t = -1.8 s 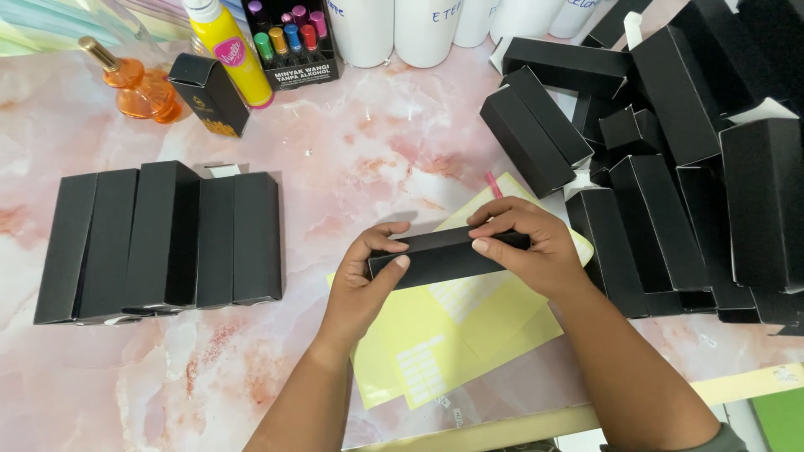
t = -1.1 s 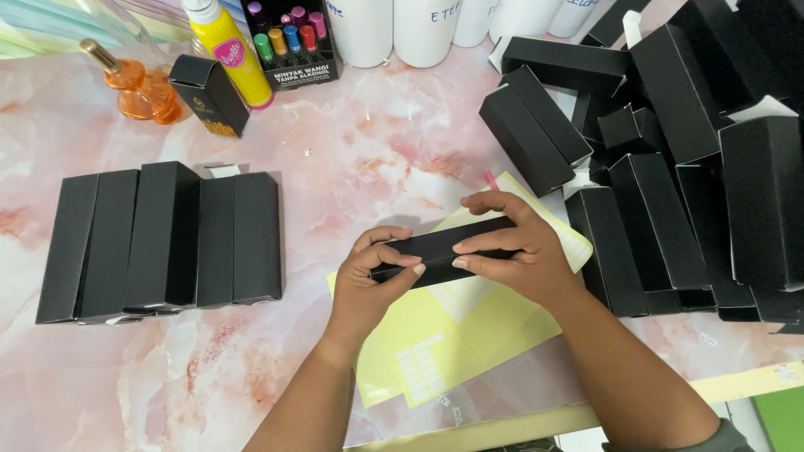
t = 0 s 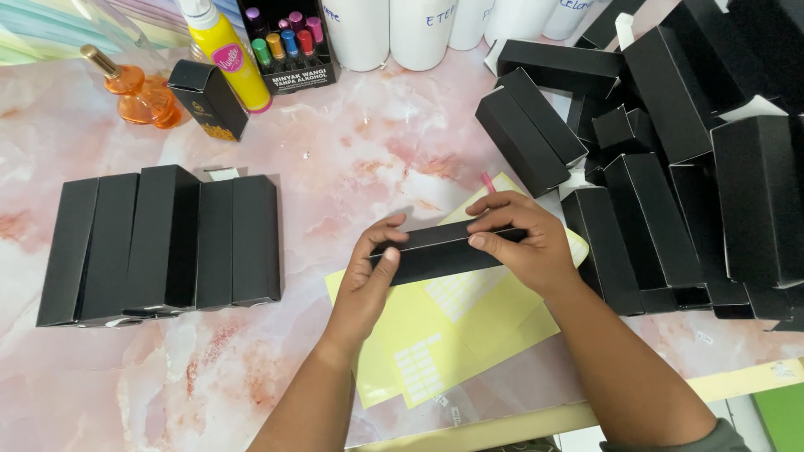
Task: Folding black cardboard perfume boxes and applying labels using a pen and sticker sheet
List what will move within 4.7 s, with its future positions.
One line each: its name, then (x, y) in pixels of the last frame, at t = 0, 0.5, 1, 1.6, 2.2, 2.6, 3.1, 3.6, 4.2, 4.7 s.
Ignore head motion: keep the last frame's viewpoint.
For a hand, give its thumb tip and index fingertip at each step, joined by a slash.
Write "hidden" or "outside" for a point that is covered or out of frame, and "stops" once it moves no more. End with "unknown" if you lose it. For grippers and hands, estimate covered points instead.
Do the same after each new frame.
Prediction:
black cardboard perfume box: (447, 251) (437, 248) (427, 231) (469, 234) (476, 232) (439, 245) (446, 251) (441, 246) stops
left hand: (392, 248)/(405, 240) (385, 244)/(382, 232) (370, 241)/(367, 229) (392, 243)/(395, 220) (376, 248)/(370, 216) (392, 251)/(389, 250) (386, 241)/(400, 243) (379, 244)/(382, 219) (406, 257)/(411, 249) (429, 267)/(419, 253)
right hand: (468, 238)/(473, 230) (472, 247)/(473, 194) (507, 215)/(496, 171) (549, 184)/(520, 166) (547, 208)/(545, 182) (508, 215)/(477, 205) (509, 246)/(485, 184) (509, 210)/(479, 212) (481, 231)/(478, 227) (453, 248)/(454, 250)

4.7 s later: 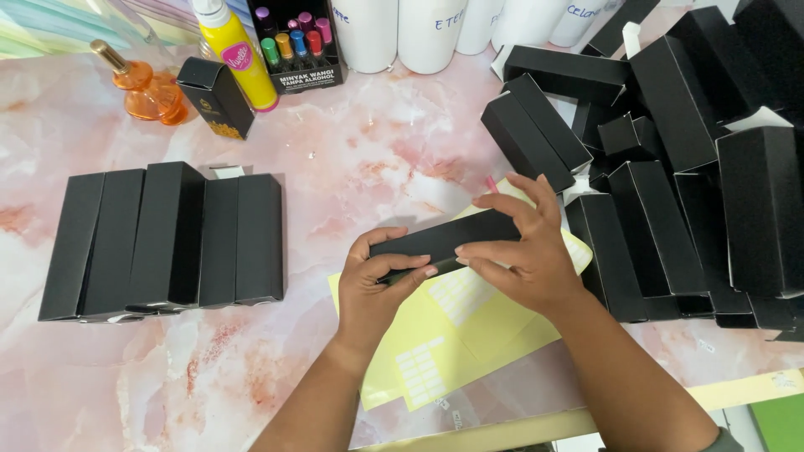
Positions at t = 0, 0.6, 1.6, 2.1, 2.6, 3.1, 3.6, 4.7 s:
black cardboard perfume box: (445, 246) (476, 258) (452, 250) (449, 248) (453, 258) (452, 247) (443, 229) (454, 266)
left hand: (434, 269)/(424, 255) (446, 290)/(376, 215) (415, 263)/(413, 248) (388, 245)/(388, 213) (387, 245)/(402, 254) (403, 258)/(413, 242) (416, 271)/(395, 220) (453, 297)/(417, 225)
right hand: (459, 252)/(459, 254) (421, 283)/(424, 286) (486, 246)/(490, 234) (491, 240)/(483, 239) (509, 221)/(492, 229) (529, 213)/(487, 200) (519, 208)/(502, 182) (477, 288)/(484, 269)

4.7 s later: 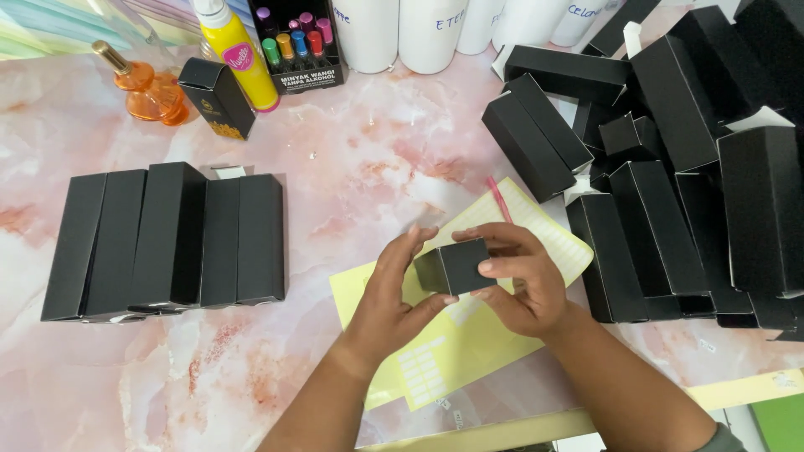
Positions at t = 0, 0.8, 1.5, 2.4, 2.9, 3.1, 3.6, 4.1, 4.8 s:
black cardboard perfume box: (454, 267) (445, 277) (449, 278) (460, 266) (469, 260) stops
left hand: (453, 298)/(417, 226) (445, 307)/(444, 301) (418, 289)/(434, 291) (424, 283)/(404, 251) (424, 294)/(414, 242) (425, 294)/(416, 246) (425, 295)/(419, 241) (433, 283)/(422, 238) (437, 279)/(431, 264)
right hand: (477, 289)/(483, 270) (484, 289)/(467, 295) (464, 316)/(467, 284) (474, 292)/(482, 280) (475, 283)/(490, 276) (474, 282)/(490, 278) (478, 281)/(491, 271) (474, 287)/(503, 241) (474, 284)/(493, 237)

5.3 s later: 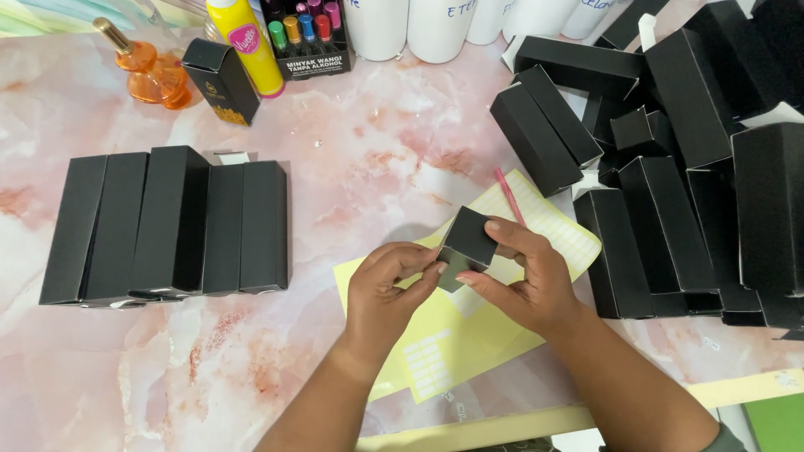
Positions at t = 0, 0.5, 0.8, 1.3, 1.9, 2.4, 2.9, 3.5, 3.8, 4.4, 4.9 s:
black cardboard perfume box: (467, 247) (477, 248) (477, 251) (474, 250) (467, 256) (393, 210) (395, 209) (398, 212) (395, 213) (412, 222) (414, 221)
pink pen: (518, 215) (518, 215) (518, 215) (518, 215) (518, 215) (518, 212) (484, 203) (519, 246) (513, 249) (496, 230) (492, 234)
left hand: (439, 267)/(433, 253) (453, 280)/(424, 213) (441, 273)/(442, 259) (449, 291)/(446, 236) (458, 294)/(436, 215) (415, 248)/(386, 210) (415, 248)/(386, 212) (419, 251)/(391, 212) (416, 253)/(389, 215) (417, 263)/(396, 218) (417, 263)/(397, 218)
right hand: (473, 276)/(494, 228) (502, 252)/(493, 217) (483, 294)/(499, 221) (495, 265)/(486, 228) (476, 280)/(488, 237) (519, 239)/(535, 226) (505, 243)/(500, 234) (457, 240)/(469, 235) (449, 241)/(461, 240) (434, 237)/(459, 254) (438, 240)/(461, 256)

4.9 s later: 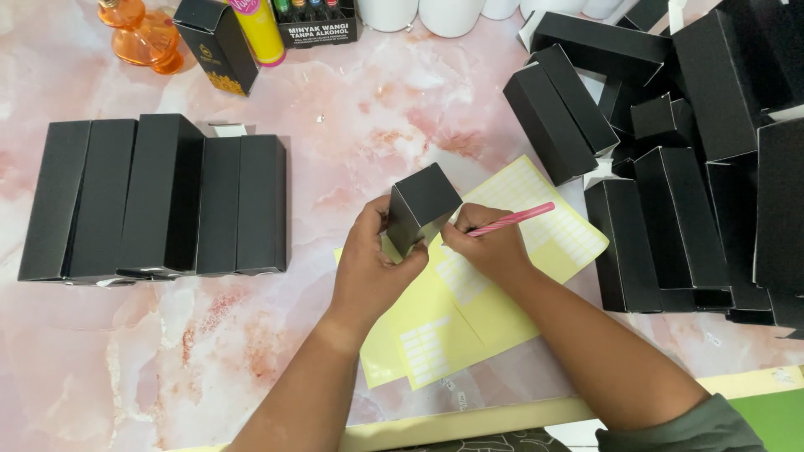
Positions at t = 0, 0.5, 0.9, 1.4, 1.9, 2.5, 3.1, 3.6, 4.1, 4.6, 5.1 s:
pink pen: (500, 223) (498, 225) (504, 222) (499, 224) (502, 223) (501, 222) (504, 218) (502, 220) (505, 217) (495, 186) (510, 198)
right hand: (444, 227)/(467, 244) (443, 228)/(468, 246) (444, 225)/(469, 245) (445, 227)/(467, 244) (444, 225)/(470, 245) (446, 226)/(472, 242) (451, 223)/(474, 240) (451, 222)/(472, 240) (453, 220)/(476, 237) (498, 215)/(509, 201) (454, 243)/(446, 222)

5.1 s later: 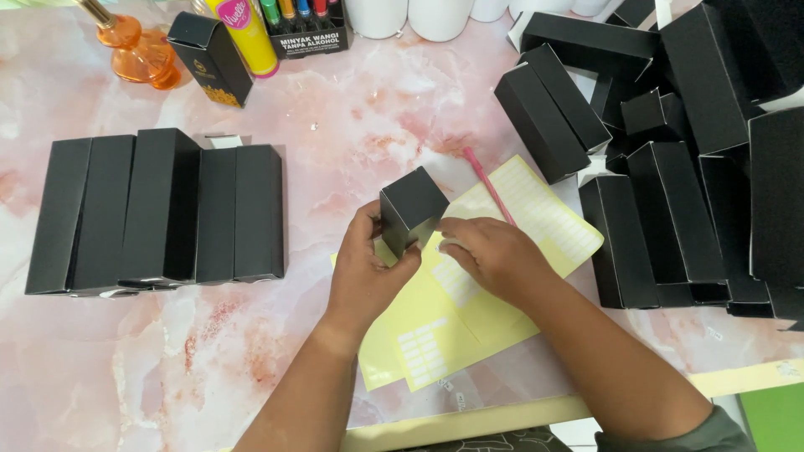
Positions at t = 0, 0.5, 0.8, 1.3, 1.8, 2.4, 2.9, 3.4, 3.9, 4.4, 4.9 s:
small white label sticker: hidden hidden hidden hidden hidden hidden hidden (485, 273) (455, 292) (451, 300) (459, 289)
left hand: (419, 253)/(397, 206) (420, 253)/(398, 208) (422, 254)/(400, 206) (418, 254)/(397, 207) (420, 253)/(399, 207) (419, 252)/(375, 195) (420, 246)/(362, 196) (477, 307)/(454, 281) (446, 299)/(440, 286) (442, 291)/(444, 289) (446, 280)/(424, 269)
right hand: (449, 245)/(440, 224) (445, 248)/(445, 237) (444, 249)/(443, 237) (444, 258)/(446, 247) (433, 258)/(437, 249) (450, 236)/(452, 236) (441, 251)/(443, 245) (487, 288)/(496, 281) (487, 302)/(483, 273) (463, 296)/(459, 295) (464, 281)/(462, 278)

